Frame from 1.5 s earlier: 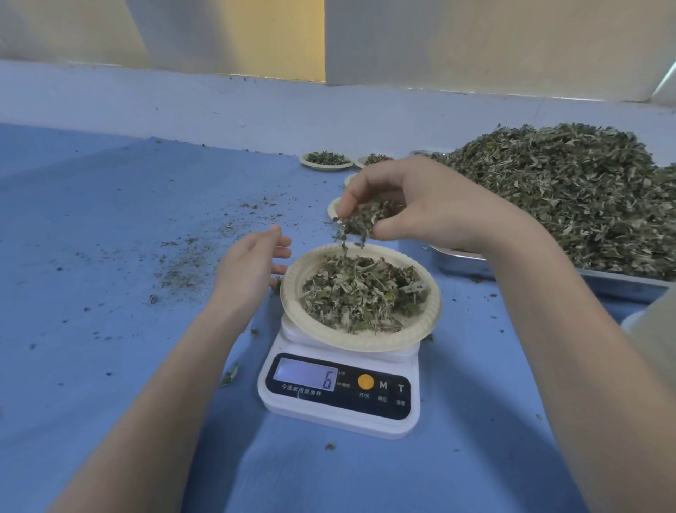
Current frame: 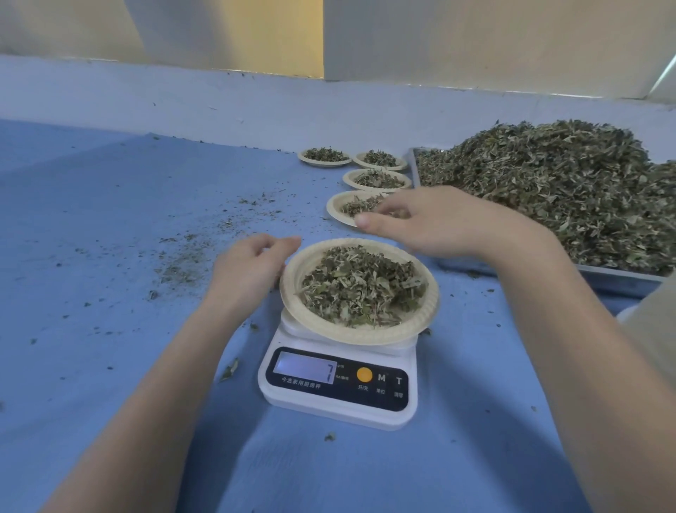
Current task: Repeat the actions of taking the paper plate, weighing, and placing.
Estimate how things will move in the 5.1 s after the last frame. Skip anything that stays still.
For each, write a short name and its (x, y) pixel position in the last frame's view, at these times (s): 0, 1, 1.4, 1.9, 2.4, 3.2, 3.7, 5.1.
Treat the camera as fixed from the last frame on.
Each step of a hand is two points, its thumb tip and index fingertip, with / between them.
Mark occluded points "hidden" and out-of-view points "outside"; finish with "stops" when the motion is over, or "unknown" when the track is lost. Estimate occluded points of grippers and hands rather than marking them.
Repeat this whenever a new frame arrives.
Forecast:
paper plate of dried leaves: (359, 290) (291, 165) (298, 166) (307, 168) stops
paper plate: hidden hidden hidden hidden hidden outside (641, 178) (363, 285)
left hand: (295, 231)/(297, 252) (250, 163)/(246, 165) (272, 175)/(270, 175) (285, 173)/(280, 161) (405, 140)/(411, 139) outside (623, 121)/(616, 120) (289, 244)/(304, 261)
right hand: (354, 216)/(376, 234) (305, 185)/(322, 154) (306, 182)/(324, 164) (324, 179)/(332, 163) (383, 153)/(390, 151) outside outside (415, 236)/(398, 257)

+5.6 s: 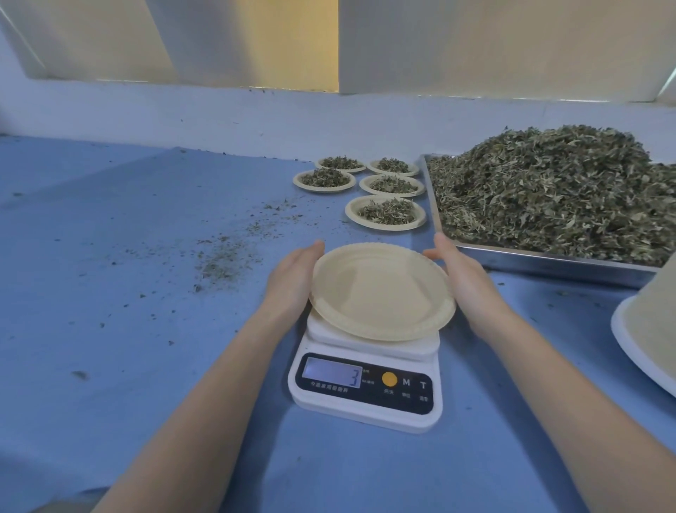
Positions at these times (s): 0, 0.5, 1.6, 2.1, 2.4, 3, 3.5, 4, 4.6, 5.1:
handful of dried leaves: hidden hidden hidden hidden (491, 234) (485, 228) (439, 190) (388, 288) stops
left hand: (316, 239)/(326, 253) (321, 238)/(326, 248) (459, 221)/(462, 207) (471, 247)/(465, 232) (473, 244)/(477, 233) (469, 233)/(480, 212) (428, 195)/(433, 182) (363, 232)/(370, 217) (297, 227)/(319, 241) (301, 223)/(315, 233)
right hand: (438, 229)/(415, 253) (441, 293)/(445, 250) (501, 225)/(513, 223) (524, 232)/(544, 222) (489, 242)/(492, 225) (479, 230)/(481, 209) (437, 188)/(438, 160) (416, 223)/(412, 233) (455, 230)/(416, 247) (463, 226)/(428, 239)

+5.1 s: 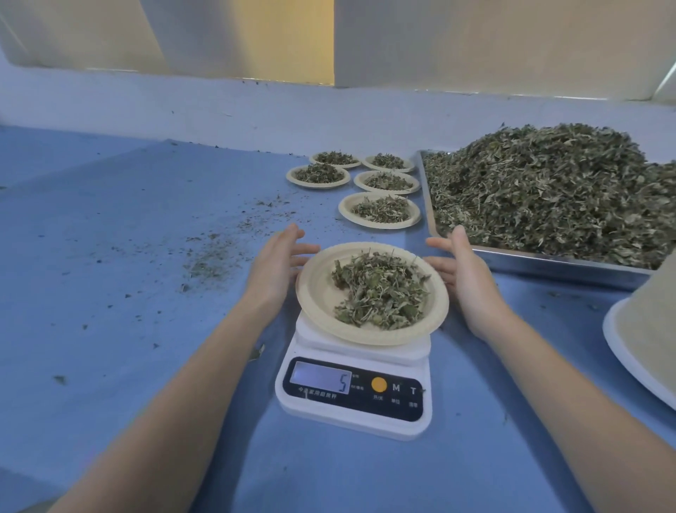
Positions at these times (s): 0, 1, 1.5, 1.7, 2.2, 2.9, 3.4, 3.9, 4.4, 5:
paper plate: (372, 292) (372, 292) (372, 292) (372, 292) (372, 292) (372, 292) (375, 288) (359, 219) (365, 252) (368, 254)
small bunch of dried leaves: hidden hidden (453, 218) (461, 197) hidden hidden hidden hidden hidden hidden
left hand: (293, 222)/(307, 232) (434, 208)/(438, 198) (444, 204)/(455, 201) (446, 185)/(451, 192) (321, 191)/(335, 209) (288, 225)/(319, 244) (318, 226)/(336, 239) (316, 183)/(326, 188) (325, 225)/(336, 219) (326, 231)/(334, 231)
right hand: (458, 226)/(422, 239) (442, 220)/(432, 221) (442, 236)/(448, 234) (460, 206)/(457, 189) (392, 219)/(381, 217) (456, 228)/(415, 244) (432, 225)/(414, 243) (405, 168)/(388, 203) (379, 207)/(393, 234) (383, 220)/(386, 231)

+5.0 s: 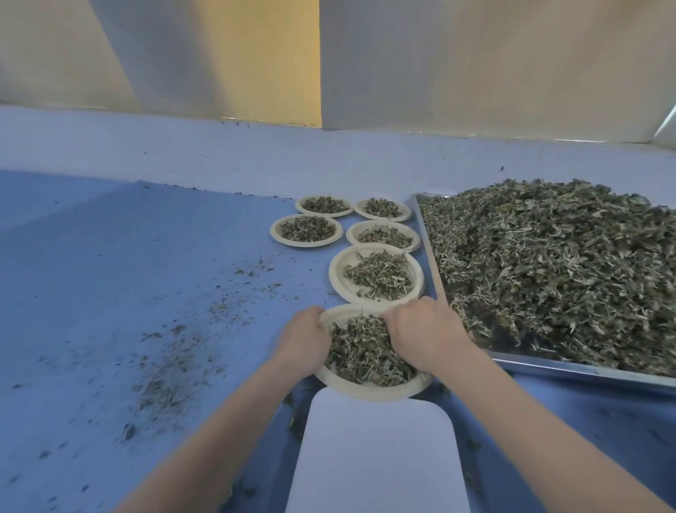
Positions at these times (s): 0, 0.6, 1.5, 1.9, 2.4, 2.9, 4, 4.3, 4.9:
paper plate: (370, 350) (364, 368) (371, 366) stops
paper plate: hidden hidden hidden outside outside outside (380, 451) (387, 447) (387, 447)
left hand: (317, 321)/(327, 315) (305, 339)/(318, 322) (336, 297)/(346, 281) (624, 275)/outside outside outside (275, 391)/(284, 399) (255, 410)/(266, 411) (334, 435)/(333, 389)
right hand: (386, 306)/(389, 314) (378, 310)/(388, 329) (384, 283)/(407, 323) (665, 250)/outside outside outside (460, 381)/(443, 402) (506, 403)/(455, 359) (478, 382)/(463, 352)

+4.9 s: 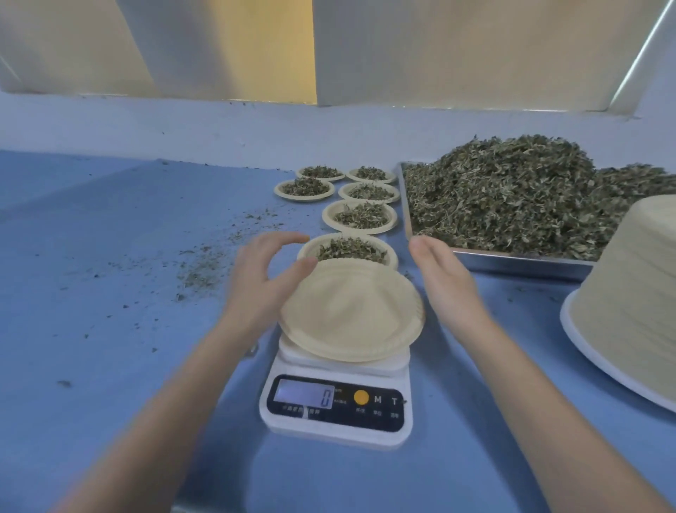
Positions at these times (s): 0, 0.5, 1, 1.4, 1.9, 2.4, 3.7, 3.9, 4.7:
handful of dried leaves: hidden (448, 224) (448, 217) (449, 238) (441, 218) (380, 208) (359, 303) stops
left hand: (314, 252)/(315, 236) (434, 229)/(435, 207) (437, 239)/(434, 210) (430, 250)/(435, 219) (427, 221)/(431, 217) (363, 219)/(370, 213) (306, 259)/(302, 248) (302, 259)/(298, 245) (310, 240)/(312, 233)
right hand: (410, 238)/(407, 231) (472, 223)/(463, 207) (444, 227)/(450, 209) (458, 245)/(472, 229) (428, 231)/(430, 215) (362, 229)/(363, 195) (394, 239)/(381, 241) (405, 238)/(397, 232) (423, 253)/(421, 249)

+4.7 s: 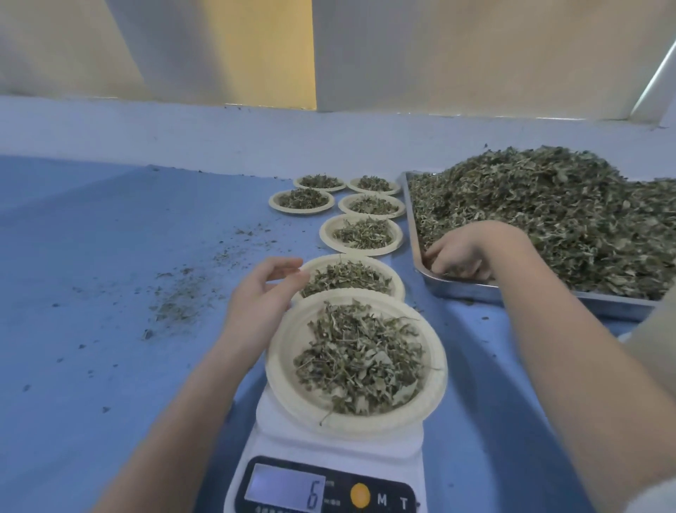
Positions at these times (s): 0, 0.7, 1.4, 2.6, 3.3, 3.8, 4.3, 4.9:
paper plate: (356, 360) (356, 360) (356, 360) (356, 360) (357, 357) (334, 296) (263, 211) (276, 233)
left hand: (303, 269)/(305, 261) (288, 272)/(293, 264) (287, 274)/(291, 269) (296, 282)/(299, 278) (309, 291)/(300, 308) (262, 276)/(263, 292) (216, 198)/(217, 213) (234, 229)/(237, 239)
right hand: (434, 279)/(431, 273) (401, 251)/(425, 278) (337, 248)/(351, 275) (373, 261)/(367, 262) (393, 271)/(422, 296) (386, 246)/(401, 275) (304, 191)/(302, 192) (300, 211)/(309, 216)

